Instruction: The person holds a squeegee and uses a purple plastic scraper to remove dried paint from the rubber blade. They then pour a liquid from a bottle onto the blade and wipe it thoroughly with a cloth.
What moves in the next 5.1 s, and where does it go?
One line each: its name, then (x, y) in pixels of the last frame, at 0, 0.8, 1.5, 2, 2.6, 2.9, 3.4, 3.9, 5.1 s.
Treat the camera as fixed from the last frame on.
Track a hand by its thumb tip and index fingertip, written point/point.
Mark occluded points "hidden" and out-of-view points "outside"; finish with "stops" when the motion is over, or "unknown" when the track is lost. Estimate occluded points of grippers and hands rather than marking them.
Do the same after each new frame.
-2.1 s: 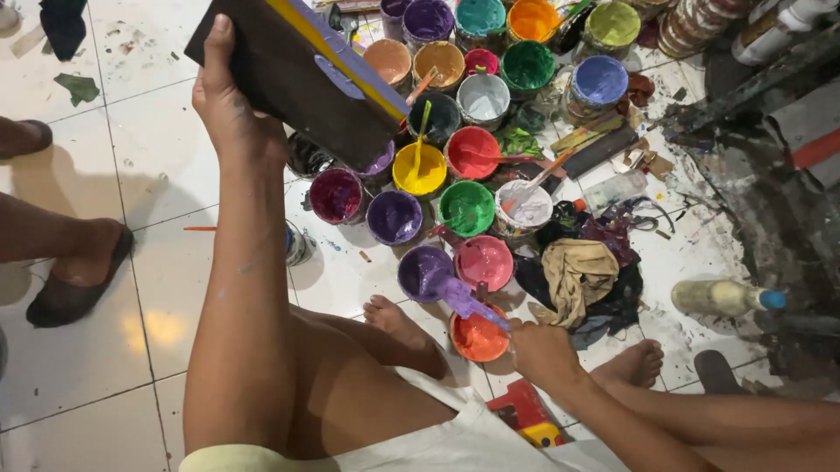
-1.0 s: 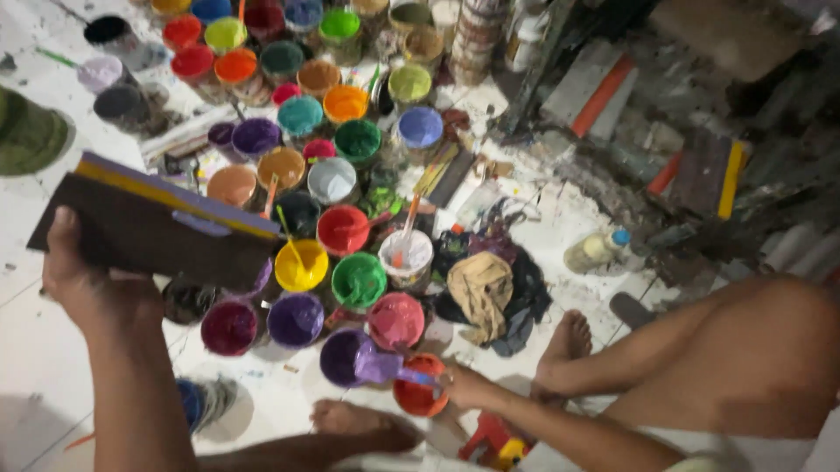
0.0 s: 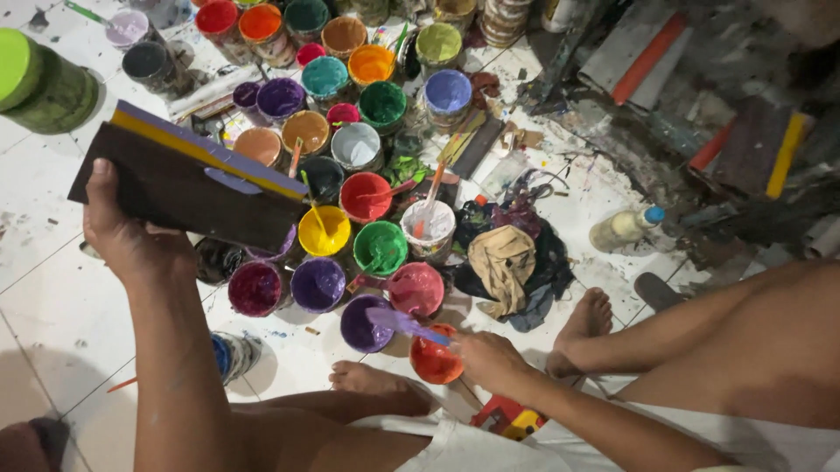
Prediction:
dark squeegee with yellow blade and lilac paint smears: (193, 181) (214, 175) (318, 166) (358, 168) (377, 164) (379, 168) (391, 171) (402, 176) (397, 138)
purple plastic scraper: (409, 326) (419, 345) (477, 204) (486, 209) (483, 213) (481, 215) (479, 214) (482, 206) (514, 198)
left hand: (106, 166)/(112, 156) (128, 156)/(133, 143) (245, 139)/(242, 149) (321, 143)/(313, 151) (333, 151)/(324, 156) (340, 156)/(329, 163) (357, 161)/(346, 168) (362, 157)/(354, 168) (341, 122)/(337, 113)
right hand: (469, 357)/(461, 365) (477, 367)/(460, 350) (571, 237)/(556, 231) (575, 237)/(562, 260) (573, 238)/(561, 260) (569, 237)/(554, 256) (568, 238)/(551, 256) (564, 238)/(548, 262) (596, 238)/(582, 255)

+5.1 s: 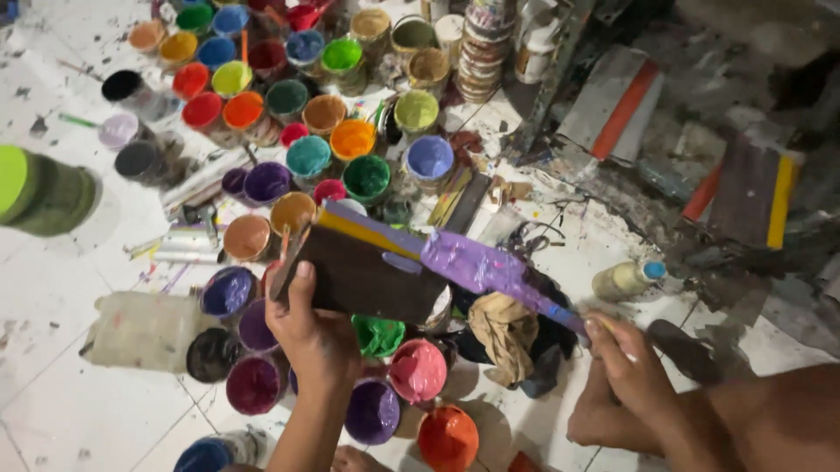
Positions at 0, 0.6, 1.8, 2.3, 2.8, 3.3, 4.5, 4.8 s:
dark squeegee with yellow blade and lilac paint smears: (365, 267) (404, 279) (311, 327) (294, 330) (311, 337) (331, 349) (307, 334) (326, 337)
purple plastic scraper: (501, 279) (513, 295) (481, 304) (473, 311) (468, 311) (462, 310) (469, 316) (464, 318)
left hand: (303, 267)/(301, 249) (353, 266)/(349, 273) (246, 326)/(247, 325) (225, 339)/(225, 330) (253, 343)/(252, 347) (290, 350)/(282, 356) (239, 337)/(243, 326) (273, 337)/(276, 341)
right hand: (591, 321)/(579, 336) (594, 359)/(601, 392) (569, 353)/(564, 337) (557, 356)/(547, 370) (554, 360)/(544, 349) (552, 364)/(549, 339) (553, 365)/(549, 382) (548, 368)/(554, 396)

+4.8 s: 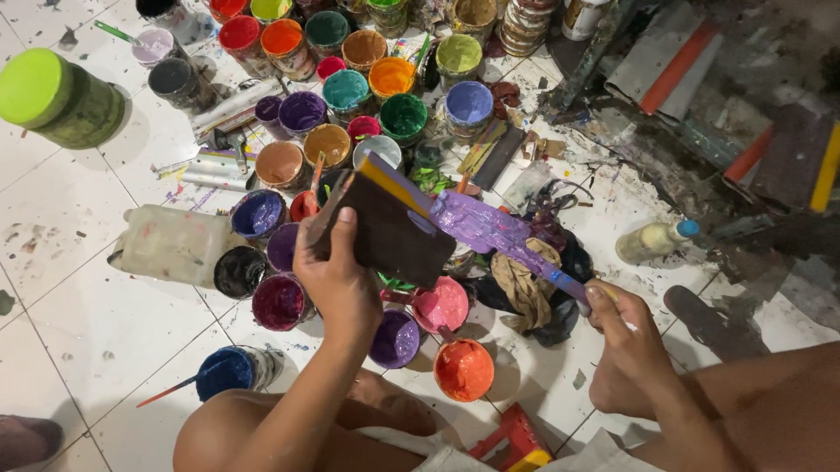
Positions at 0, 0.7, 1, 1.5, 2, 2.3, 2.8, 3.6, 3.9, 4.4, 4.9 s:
dark squeegee with yellow blade and lilac paint smears: (390, 223) (416, 240) (432, 244) (362, 204) (333, 197) (349, 204) (377, 213) (409, 223) (356, 186) (143, 200) (68, 238)
purple plastic scraper: (509, 239) (510, 235) (516, 232) (522, 250) (514, 259) (512, 262) (514, 261) (530, 252) (585, 220) (455, 233) (380, 242)
left hand: (342, 213)/(340, 222) (393, 229)/(386, 242) (414, 238)/(406, 243) (292, 179)/(307, 168) (236, 170)/(266, 147) (285, 179)/(294, 157) (339, 191)/(342, 172) (389, 199)/(391, 188) (287, 149)/(303, 143) (26, 193)/(57, 197) outside
right hand: (592, 287)/(593, 317) (598, 291)/(594, 316) (604, 292)/(589, 285) (619, 293)/(619, 319) (616, 295)/(600, 285) (612, 298)/(601, 286) (613, 301)/(595, 296) (628, 298)/(625, 323) (648, 291)/(626, 310) (522, 269)/(512, 280) (433, 248)/(430, 254)

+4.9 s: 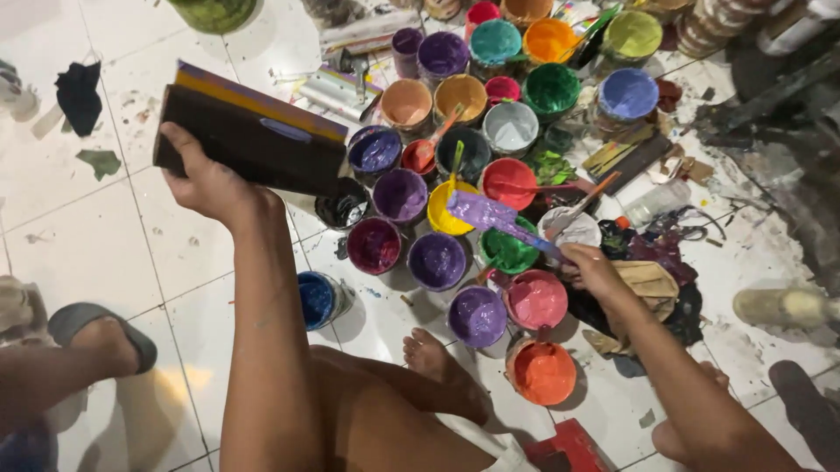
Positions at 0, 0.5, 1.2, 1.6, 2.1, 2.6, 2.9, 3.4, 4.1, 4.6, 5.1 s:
dark squeegee with yellow blade and lilac paint smears: (253, 131) (225, 137) (272, 107) (274, 108) (271, 108) (249, 119) (261, 133) (294, 136) (256, 131) (221, 163) (216, 150)
purple plastic scraper: (503, 222) (491, 241) (493, 222) (525, 216) (527, 223) (527, 248) (522, 262) (527, 324) (585, 327) (480, 222) (428, 198)
left hand: (158, 119)/(183, 138) (135, 132)/(151, 150) (204, 88)/(202, 87) (210, 90)/(207, 90) (204, 94)/(204, 93) (176, 110)/(167, 110) (190, 122)/(182, 117) (226, 113)/(217, 108) (186, 117)/(182, 120) (155, 145)/(147, 149) (150, 136)/(150, 144)
right hand: (561, 246)/(554, 250) (554, 246)/(546, 254) (558, 245)/(546, 253) (589, 249)/(575, 250) (585, 259)/(580, 268) (597, 282)/(581, 282) (599, 286)/(590, 289) (592, 322)/(609, 343) (675, 347)/(660, 350) (538, 239)/(538, 262) (468, 207)/(466, 218)

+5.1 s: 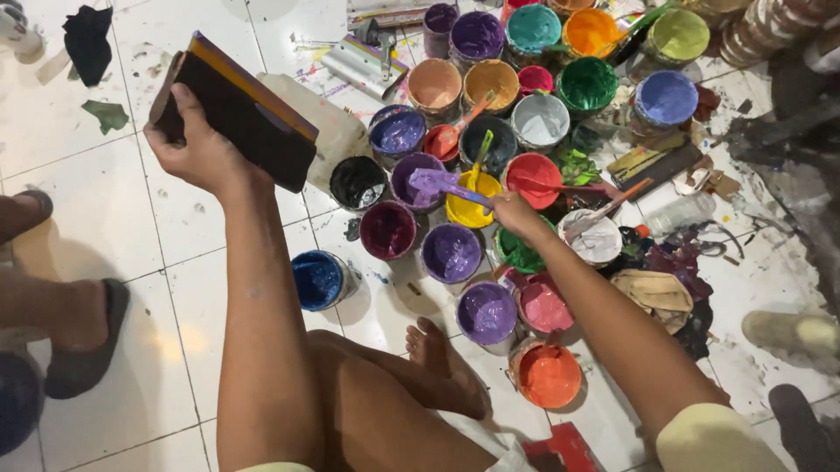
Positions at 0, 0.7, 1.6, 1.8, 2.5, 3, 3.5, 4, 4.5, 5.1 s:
dark squeegee with yellow blade and lilac paint smears: (243, 113) (326, 103) (382, 78) (359, 75) (326, 90) (334, 77) (327, 78) (332, 67) (335, 69) (341, 62)
purple plastic scraper: (449, 187) (633, 255) (711, 252) (745, 236) (822, 228) (742, 188) (695, 120) (695, 115) (699, 150) (693, 175)
left hand: (176, 90)/(173, 98) (263, 66)/(266, 73) (316, 39)/(316, 55) (286, 42)/(282, 52) (239, 77)/(258, 76) (253, 65)/(268, 54) (246, 61)/(257, 45) (268, 48)/(268, 29) (279, 53)/(276, 28) (280, 44)/(276, 25)
right hand: (490, 201)/(486, 212) (757, 306)/(738, 295) (801, 344)/(787, 354) (820, 341)/(808, 342) outside (821, 235)/(792, 238) (743, 149)/(725, 153) (739, 146)/(721, 146) (726, 184)/(740, 183) (727, 211)/(739, 206)

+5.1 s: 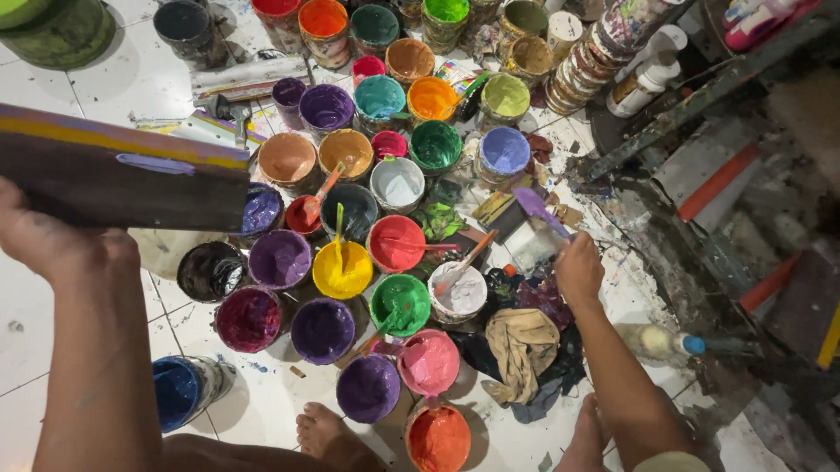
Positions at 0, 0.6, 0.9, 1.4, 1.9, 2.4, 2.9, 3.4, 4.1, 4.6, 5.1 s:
dark squeegee with yellow blade and lilac paint smears: (118, 170) (233, 176) (290, 209) (282, 218) (164, 195) (53, 197) (90, 207) (162, 184) (132, 200) (185, 172) (309, 178)
purple plastic scraper: (541, 212) (575, 242) (581, 270) (583, 279) (537, 293) (394, 393) (389, 388) (395, 380) stops
left hand: (5, 171)/(18, 142) (117, 160)/(143, 153) (193, 178)/(220, 166) (169, 190)/(198, 186) (7, 199)/(68, 172) outside outside (19, 200)/(66, 172) (14, 192)/(37, 171) (73, 162)/(94, 140) (210, 134)/(244, 133)
right hand: (567, 245)/(576, 239) (622, 298)/(622, 320) (640, 335)/(622, 348) (641, 345)/(637, 366) (610, 354)/(599, 369) (426, 415)/(421, 421) (396, 419)/(397, 374) (599, 433)/(591, 390) (557, 416)/(540, 376) (561, 389)/(544, 359) (555, 387)/(548, 359)

